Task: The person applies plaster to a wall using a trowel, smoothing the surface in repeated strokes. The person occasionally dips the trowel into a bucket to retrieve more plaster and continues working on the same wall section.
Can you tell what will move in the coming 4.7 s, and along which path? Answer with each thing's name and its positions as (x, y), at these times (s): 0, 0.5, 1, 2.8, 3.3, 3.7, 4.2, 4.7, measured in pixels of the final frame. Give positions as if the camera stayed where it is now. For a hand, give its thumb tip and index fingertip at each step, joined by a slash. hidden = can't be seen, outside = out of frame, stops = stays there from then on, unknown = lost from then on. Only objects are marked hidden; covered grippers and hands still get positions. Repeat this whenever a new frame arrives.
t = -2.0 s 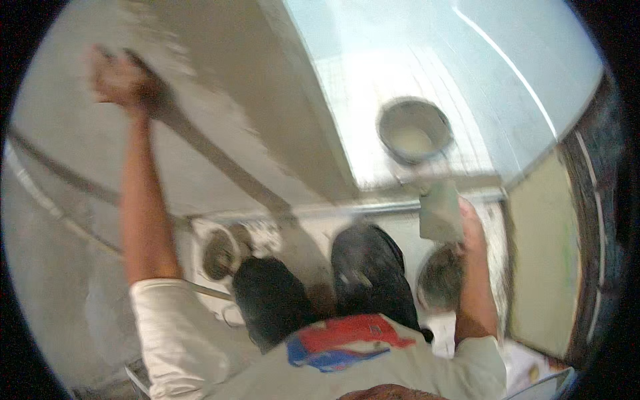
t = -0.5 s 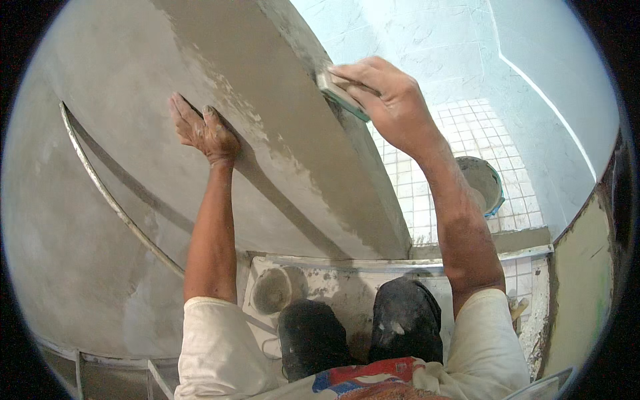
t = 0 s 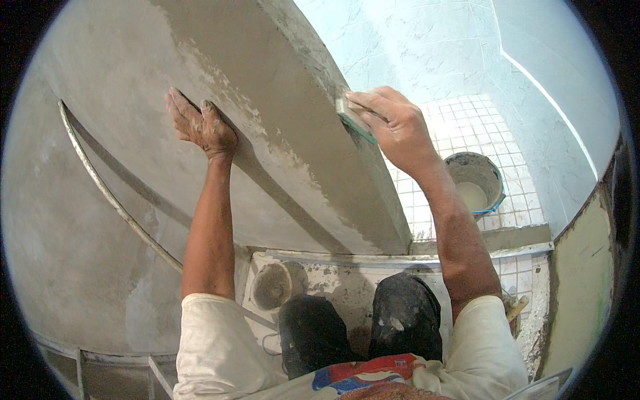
rectangular plastering float with green pad: (356, 118) (341, 103) (341, 125) (476, 338) (471, 346) (490, 323) (324, 130) (291, 123)
right hand: (360, 111)/(346, 94) (353, 98)/(340, 81) (357, 135)/(352, 109) (481, 329)/(480, 332) (474, 338)/(477, 339) (492, 320)/(489, 309) (344, 150)/(329, 123) (311, 131)/(294, 107)

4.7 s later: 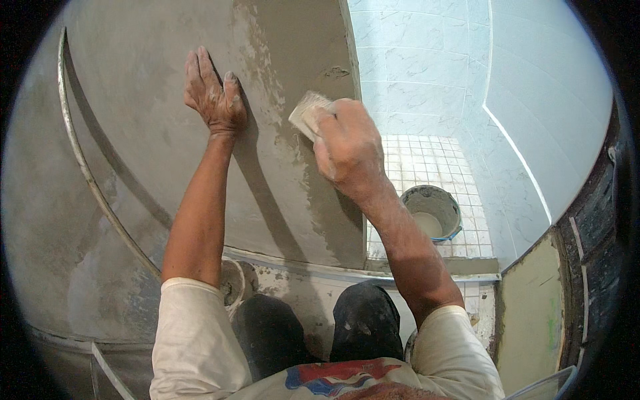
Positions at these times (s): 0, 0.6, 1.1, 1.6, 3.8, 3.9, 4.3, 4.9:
rectangular plastering float with green pad: (315, 120) (308, 111) (331, 102) (318, 124) (442, 338) (447, 303) (344, 119) (334, 93)
right hand: (330, 133)/(325, 107) (321, 123)/(316, 104) (340, 123)/(337, 113) (337, 130)/(328, 114) (441, 340)/(440, 332) (446, 309)/(443, 296) (356, 141)/(356, 112) (341, 117)/(340, 91)

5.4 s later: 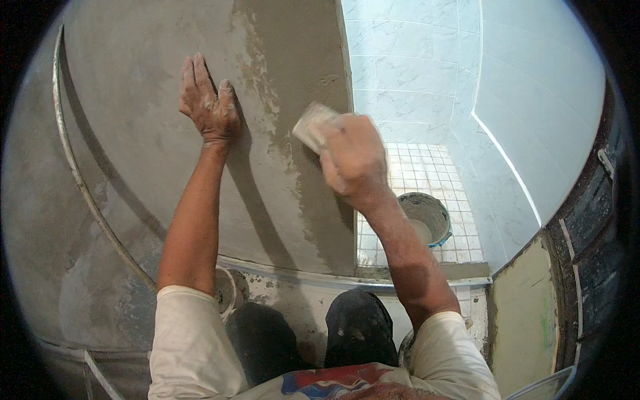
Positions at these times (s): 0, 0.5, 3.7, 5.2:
rectangular plastering float with green pad: (319, 130) (319, 104) (437, 308) (299, 83)
left hand: (228, 83)/(200, 57) (228, 82)/(199, 57) (195, 84)/(175, 69) (227, 84)/(198, 58)
right hand: (334, 142)/(333, 125) (327, 132)/(323, 110) (439, 318)/(443, 300) (306, 109)/(306, 83)

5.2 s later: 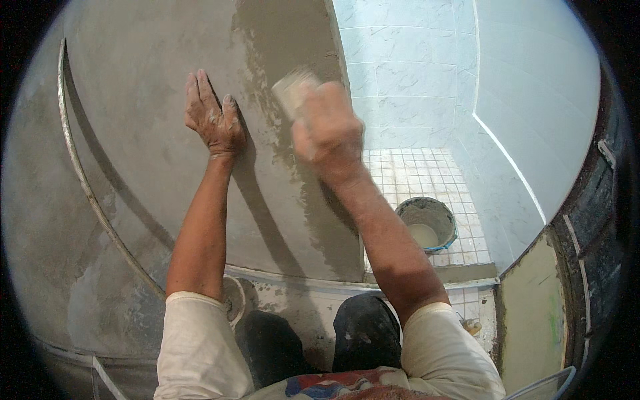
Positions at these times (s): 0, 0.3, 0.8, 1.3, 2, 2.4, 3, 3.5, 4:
rectangular plastering float with green pad: (299, 96) (323, 73) (312, 95) (319, 93) (327, 146) (331, 172) (326, 164) (330, 141) (324, 73)
right hand: (307, 121)/(306, 95) (325, 101)/(331, 77) (332, 112)/(321, 97) (340, 100)/(325, 88) outside (345, 174)/(337, 170) (340, 163)/(332, 162) (345, 146)/(338, 142) (343, 58)/(343, 54)

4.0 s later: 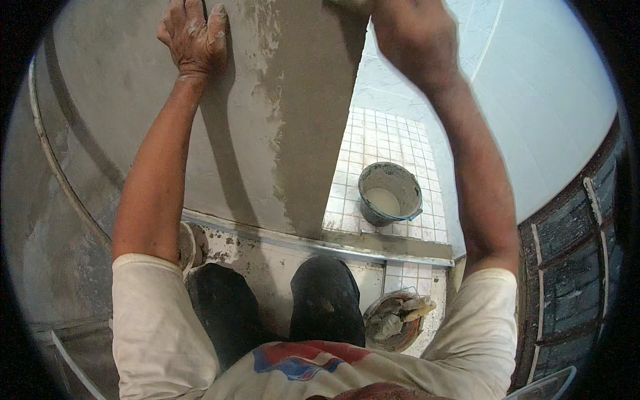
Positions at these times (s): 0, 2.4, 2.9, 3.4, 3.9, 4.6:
rectangular plastering float with green pad: (350, 4) hidden (314, 167) (308, 208) (340, 117) (337, 74)

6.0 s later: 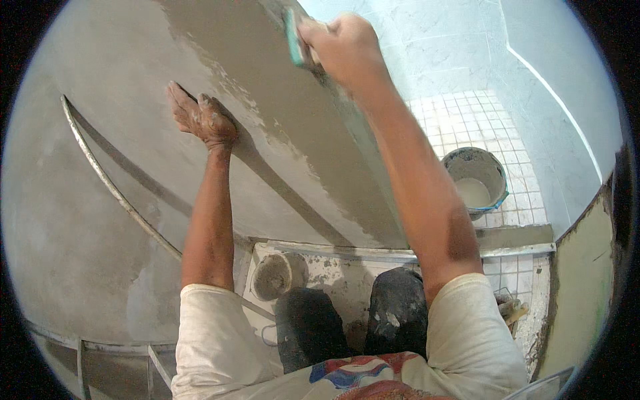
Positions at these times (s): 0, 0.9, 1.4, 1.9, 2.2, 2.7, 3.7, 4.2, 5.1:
rectangular plastering float with green pad: (301, 39) (395, 180) (363, 180) (352, 142) (327, 162) (310, 86) (249, 34) (244, 4) (322, 150)
right hand: (302, 31)/(326, 49) (392, 176)/(399, 185) (372, 198)/(372, 180) (352, 172)/(353, 158) (337, 180)/(336, 169) (317, 122)/(316, 112) (266, 55)/(261, 46) (270, 5)/outside (338, 150)/(330, 143)

